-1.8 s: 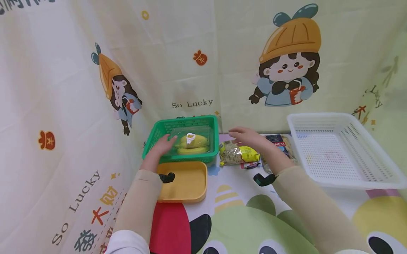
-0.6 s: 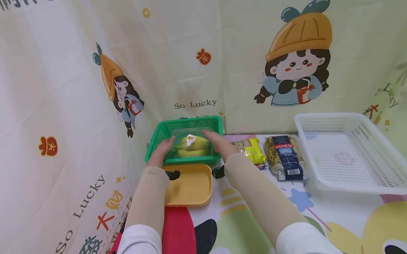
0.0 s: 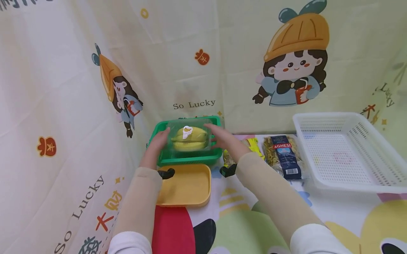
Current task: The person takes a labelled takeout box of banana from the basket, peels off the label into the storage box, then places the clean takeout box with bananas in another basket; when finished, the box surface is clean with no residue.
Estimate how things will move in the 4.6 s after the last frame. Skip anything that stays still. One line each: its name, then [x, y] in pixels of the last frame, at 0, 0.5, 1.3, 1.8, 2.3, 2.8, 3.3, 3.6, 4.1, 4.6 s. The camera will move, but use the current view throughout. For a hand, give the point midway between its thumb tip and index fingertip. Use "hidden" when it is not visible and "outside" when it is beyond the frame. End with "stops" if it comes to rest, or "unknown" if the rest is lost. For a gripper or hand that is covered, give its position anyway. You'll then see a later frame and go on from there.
clear plastic box of bananas: [189, 138] [211, 136] [257, 183] [260, 193] stops
small white banana label sticker: [187, 132] [211, 128] [258, 176] [260, 187] [259, 189] stops
left hand: [166, 130] [183, 127] [224, 166] [227, 176] stops
right hand: [206, 125] [236, 122] [290, 169] [289, 179] [288, 181] [287, 180] [264, 195] stops

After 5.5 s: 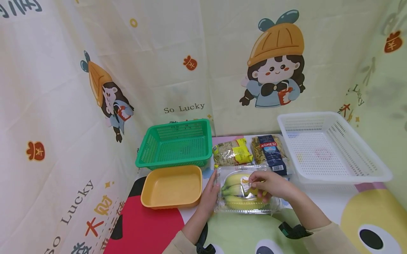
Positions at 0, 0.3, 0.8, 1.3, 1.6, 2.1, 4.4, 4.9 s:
small white banana label sticker: [246, 185] [247, 181] [248, 178] [245, 172] [235, 168] [205, 165] [172, 185] [173, 187]
right hand: [252, 187] [252, 184] [250, 177] [247, 173] [236, 170] [204, 166] [171, 184] [173, 182]

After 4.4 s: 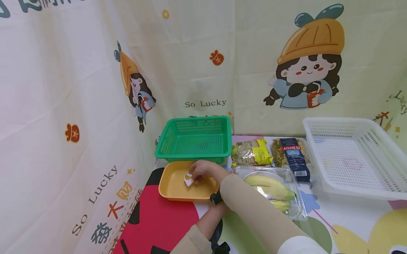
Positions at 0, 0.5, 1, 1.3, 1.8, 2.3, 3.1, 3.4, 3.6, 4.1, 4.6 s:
clear plastic box of bananas: hidden [269, 193] [269, 190] [265, 192] [265, 193] [267, 193] [267, 193] [267, 193] [268, 192] [270, 186] [271, 171]
right hand: [189, 178] [191, 177] [198, 172] [223, 166] [281, 173] [300, 181] [298, 187] [298, 186] [298, 185] [303, 177] [305, 161]

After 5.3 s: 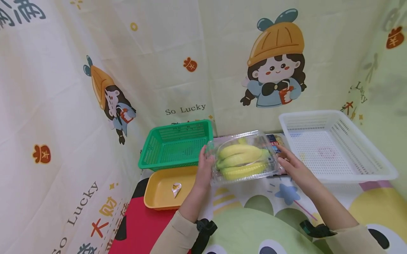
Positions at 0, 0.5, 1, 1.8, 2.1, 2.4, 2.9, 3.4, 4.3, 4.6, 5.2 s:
clear plastic box of bananas: [243, 158] [243, 155] [245, 156] [246, 162] [247, 162] [246, 160] [240, 149] [241, 147] [246, 148] [251, 144] [284, 136]
left hand: [208, 150] [209, 151] [211, 151] [220, 145] [223, 149] [221, 148] [216, 148] [218, 152] [222, 148] [228, 144] [264, 132]
right hand: [279, 152] [275, 150] [276, 149] [278, 149] [278, 148] [280, 146] [274, 148] [266, 149] [270, 146] [276, 143] [313, 134]

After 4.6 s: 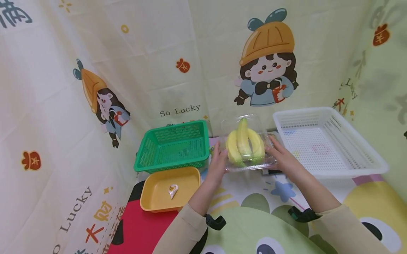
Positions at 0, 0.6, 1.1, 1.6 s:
clear plastic box of bananas: [245, 143] [278, 134] [302, 132] [314, 133]
left hand: [223, 144] [257, 131] [283, 129] [299, 133]
right hand: [270, 141] [306, 131] [334, 130] [348, 132]

